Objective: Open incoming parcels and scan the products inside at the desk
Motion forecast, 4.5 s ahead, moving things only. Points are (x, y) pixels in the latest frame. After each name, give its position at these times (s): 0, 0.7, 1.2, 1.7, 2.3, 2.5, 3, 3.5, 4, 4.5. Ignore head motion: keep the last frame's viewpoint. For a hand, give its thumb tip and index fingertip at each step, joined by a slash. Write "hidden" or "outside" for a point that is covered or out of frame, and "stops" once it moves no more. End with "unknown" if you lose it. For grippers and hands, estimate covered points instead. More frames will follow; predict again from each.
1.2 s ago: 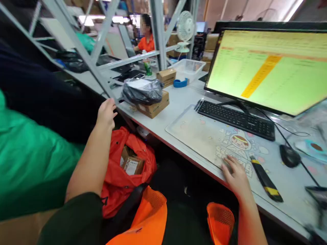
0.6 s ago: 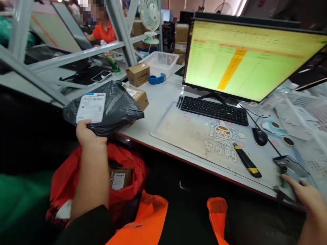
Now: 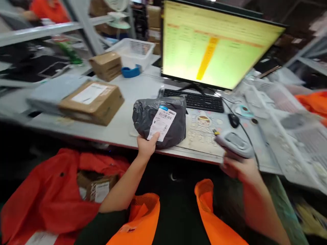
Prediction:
black plastic mailer bag: (159, 121) (144, 124) (156, 130) (168, 135) (182, 139) (188, 135) (193, 134) (182, 127) (177, 133) (180, 140)
grey barcode scanner: (235, 146) (257, 149) (258, 147) stops
black and yellow utility knife: (217, 134) (217, 134) (217, 134) (217, 134) (233, 140) (229, 150) (215, 139) (228, 136) (233, 139) (233, 139)
left hand: (158, 132)/(153, 130) (153, 130)/(145, 126) unknown
right hand: (225, 157)/(227, 155) (255, 146)/(258, 149) (211, 113)/(213, 107) (208, 112)/(212, 109) (229, 146)/(230, 141) (228, 157)/(224, 146) (217, 143)/(215, 135) (223, 137)/(223, 133) (189, 141)/(189, 144) (201, 154)/(202, 157)

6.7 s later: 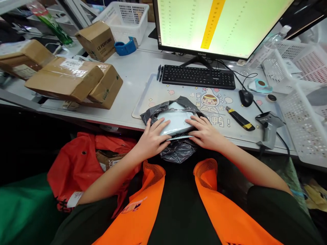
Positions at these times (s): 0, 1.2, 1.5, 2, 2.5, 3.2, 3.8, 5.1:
black plastic mailer bag: (174, 133) (175, 119) (174, 118) (178, 117) (179, 117) (169, 121) (158, 130) hidden
white beauty product box: (175, 122) (174, 96) (176, 95) (182, 99) (191, 94) (229, 72) (209, 84) (189, 110)
left hand: (167, 141)/(169, 140) (163, 116)/(158, 117) (158, 105)/(157, 107) (154, 94)/(154, 84) (166, 110)/(166, 98) (162, 127)/(166, 126) (154, 132)/(159, 123) (184, 116)/(169, 99)
right hand: (191, 137)/(190, 137) (184, 107)/(181, 93) (185, 107)/(185, 92) (193, 110)/(194, 99) (202, 104)/(205, 92) (235, 87)/(229, 85) (220, 90)/(217, 90) (326, 178)/(326, 180)

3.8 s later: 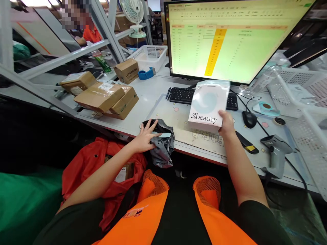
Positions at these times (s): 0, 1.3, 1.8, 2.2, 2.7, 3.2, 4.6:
grey barcode scanner: (276, 152) (276, 152) (276, 152) (276, 152) (278, 153) (260, 156) (263, 144)
white beauty product box: (209, 104) (191, 125) (189, 126) (180, 120) (178, 116) (184, 107) (155, 116)
left hand: (157, 143)/(163, 135) (185, 131)/(174, 114) (181, 131)/(176, 119) unknown
right hand: (219, 110)/(217, 110) outside (199, 139)/(203, 126) (184, 128)/(178, 119) (277, 151)/(287, 156) (243, 167)/(244, 165) (211, 108)/(215, 105)

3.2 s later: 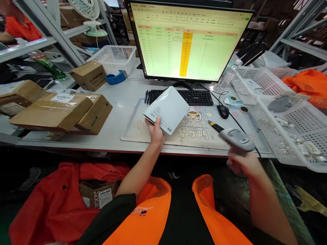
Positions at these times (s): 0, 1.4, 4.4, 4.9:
grey barcode scanner: (238, 143) (237, 132) stops
white beauty product box: (167, 110) (136, 124) hidden hidden
flat brown cardboard parcel: (52, 112) (52, 112) (52, 112) (38, 125)
left hand: (157, 116)/(149, 112) (143, 137)/(115, 135) (112, 112)/(112, 112) (28, 130)/(33, 135)
right hand: (227, 155)/(227, 153) (190, 106)/(193, 103) unknown

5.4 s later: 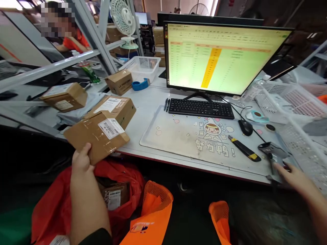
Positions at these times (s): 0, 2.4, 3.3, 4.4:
grey barcode scanner: (273, 158) hidden (282, 161) (282, 161)
black and yellow utility knife: (245, 149) (245, 149) hidden (218, 162)
flat brown cardboard parcel: (97, 136) (168, 132) (171, 137) (182, 139)
left hand: (94, 140)/(90, 142) (157, 127)/(154, 121) (168, 154)/(166, 138) (189, 157)/(189, 150)

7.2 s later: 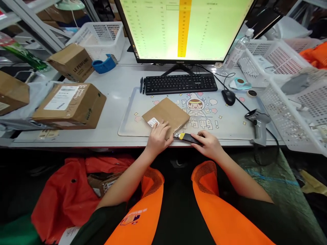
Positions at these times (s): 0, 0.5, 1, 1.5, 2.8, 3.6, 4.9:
black and yellow utility knife: (190, 138) (190, 137) (196, 128) (206, 126) (190, 124) (222, 123) (229, 127)
flat brown cardboard parcel: (166, 116) (166, 116) (167, 116) (169, 119) (179, 121) (182, 124) (178, 124)
left hand: (171, 134)/(171, 128) (170, 134)/(169, 133) (171, 134)/(169, 135) (161, 133)/(156, 120) (175, 139)/(176, 134) (197, 113)/(196, 115) (202, 105)/(194, 112)
right hand: (192, 143)/(190, 135) (193, 141)/(190, 133) (198, 132)/(197, 125) (208, 131)/(206, 124) (193, 127)/(194, 122) (218, 124)/(219, 120) (192, 121)/(192, 115)

